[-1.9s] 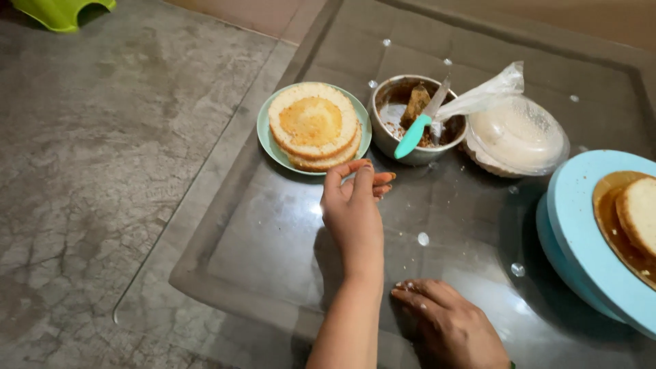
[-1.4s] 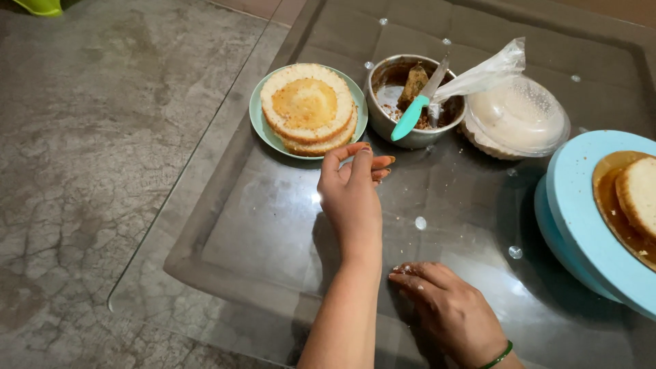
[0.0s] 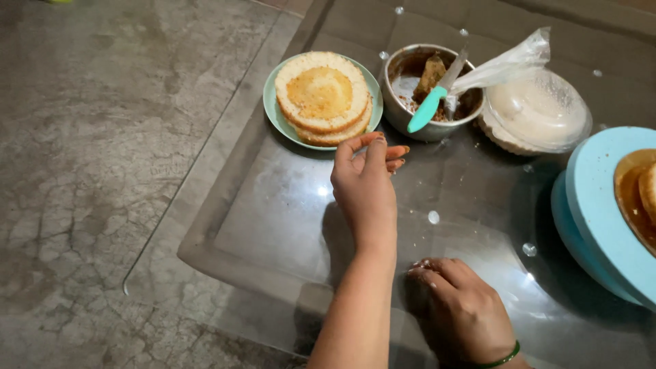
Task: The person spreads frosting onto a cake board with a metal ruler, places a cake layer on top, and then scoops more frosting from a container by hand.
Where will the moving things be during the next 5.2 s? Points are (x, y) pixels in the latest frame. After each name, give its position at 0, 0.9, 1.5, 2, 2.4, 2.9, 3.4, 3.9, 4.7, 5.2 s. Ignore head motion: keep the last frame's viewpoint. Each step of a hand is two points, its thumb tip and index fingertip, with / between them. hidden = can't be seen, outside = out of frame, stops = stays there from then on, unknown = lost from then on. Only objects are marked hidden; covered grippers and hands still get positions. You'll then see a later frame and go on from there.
clear plastic frosting container: (533, 117) (533, 117) (533, 117) (533, 117) (533, 117) (568, 101) (564, 136) (555, 191) stops
clear plastic domed lid: (537, 107) (537, 107) (537, 107) (537, 107) (537, 107) (573, 92) (570, 127) (564, 181) (557, 186) (562, 184)
left hand: (379, 141)/(380, 137) (366, 128)/(365, 123) (370, 129)/(370, 127) (411, 138)/(403, 138) (452, 167)/(442, 166) (462, 174)/(450, 173) (458, 173)/(446, 174) (458, 172)/(447, 175) (461, 188)/(434, 167) (461, 187)/(440, 164)
right hand: (423, 296)/(414, 274) (450, 59)/(451, 48) (424, 56)/(424, 46) (476, 117)/(490, 92) (515, 171)/(528, 147) (531, 144)/(538, 136) (503, 189)/(514, 174) (499, 254)/(508, 234) (556, 214)/(561, 188) (561, 212)/(560, 185)

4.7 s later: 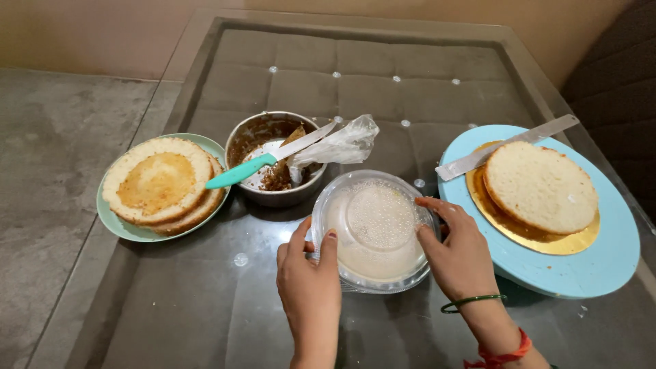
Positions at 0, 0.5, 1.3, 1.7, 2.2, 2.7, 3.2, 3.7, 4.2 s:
left hand: (330, 235)/(307, 220) (326, 237)/(308, 217) (310, 229)/(313, 223) (305, 226)/(319, 221) (309, 229)/(314, 220) stops

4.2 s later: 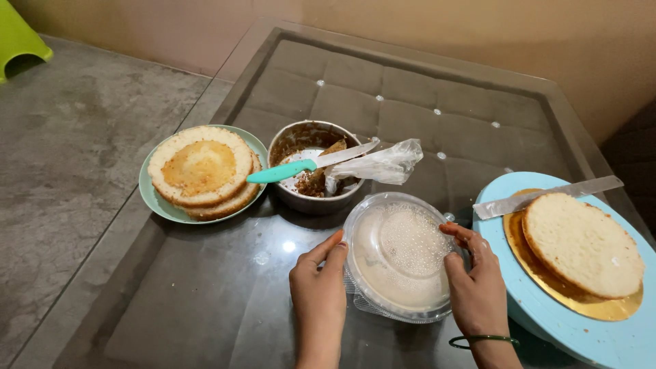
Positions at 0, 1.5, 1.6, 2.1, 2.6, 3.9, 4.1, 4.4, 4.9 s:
clear plastic frosting container: (402, 259) (405, 258) (403, 259) (399, 256) (407, 256) stops
clear plastic domed lid: (406, 247) (409, 247) (408, 248) (407, 246) (411, 246) (419, 243) (418, 244) (421, 242) (424, 236)
left hand: (339, 242)/(338, 236) (341, 246)/(330, 240) (341, 247)/(332, 245) (325, 252)/(342, 274) (332, 252)/(342, 271) (352, 273)/(358, 271) (354, 276)/(361, 279) (372, 292)/(381, 290) (372, 290)/(373, 296)
right hand: (450, 254)/(444, 230) (455, 249)/(456, 222) (459, 247)/(464, 222) (393, 271)/(405, 237) (354, 295)/(364, 269) (360, 279)/(368, 272) (361, 279)/(368, 273) (370, 277)/(376, 270) (388, 260)/(395, 255)

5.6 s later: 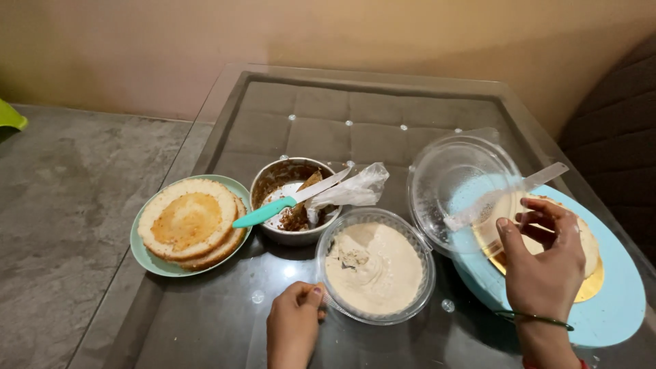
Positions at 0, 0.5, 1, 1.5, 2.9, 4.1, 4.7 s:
left hand: (319, 288)/(320, 295) (310, 265)/(304, 263) (294, 255)/(298, 229) (297, 255)/(310, 234) (340, 272)/(351, 265) (348, 274)/(356, 274) (301, 265)/(320, 250)
right hand: (498, 222)/(526, 203) (512, 234)/(547, 190) (461, 244)/(466, 210) (450, 243)/(454, 211) (380, 271)/(390, 248) (371, 276)/(384, 250) (421, 241)/(416, 225)

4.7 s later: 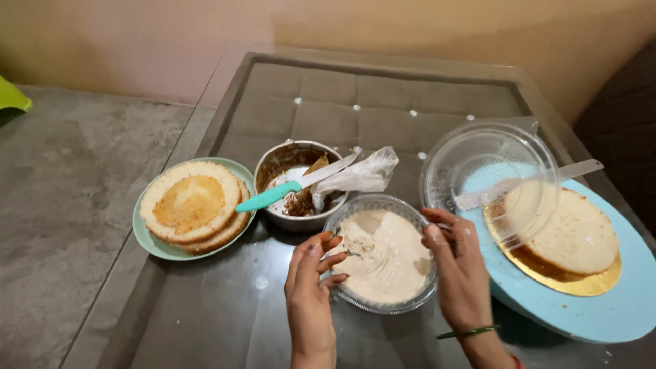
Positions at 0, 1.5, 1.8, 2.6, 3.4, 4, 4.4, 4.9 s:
left hand: (309, 247)/(328, 233) (293, 251)/(308, 231) (295, 252)/(308, 232) (299, 252)/(312, 232) (301, 251)/(315, 231) stops
right hand: (433, 227)/(428, 211) (458, 223)/(476, 178) (452, 226)/(467, 182) (374, 275)/(370, 249) (385, 275)/(376, 244) (389, 276)/(392, 277) (379, 281)/(367, 252) (381, 276)/(385, 269)

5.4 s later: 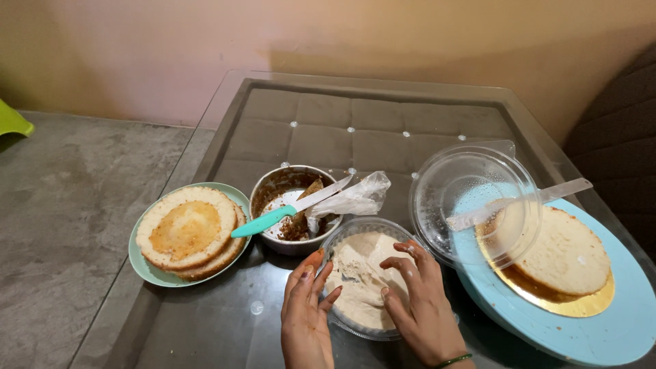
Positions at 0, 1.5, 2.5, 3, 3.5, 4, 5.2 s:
left hand: (300, 275)/(314, 255) (304, 275)/(316, 254) (307, 272)/(321, 253) (308, 272)/(322, 253) (308, 272)/(323, 253) (310, 272)/(325, 254) (360, 280)/(371, 268)
right hand: (385, 291)/(385, 268) (391, 291)/(389, 266) (404, 283)/(397, 247) (413, 279)/(403, 243) (416, 278)/(403, 246) (415, 277)/(403, 249) (396, 278)/(387, 262)

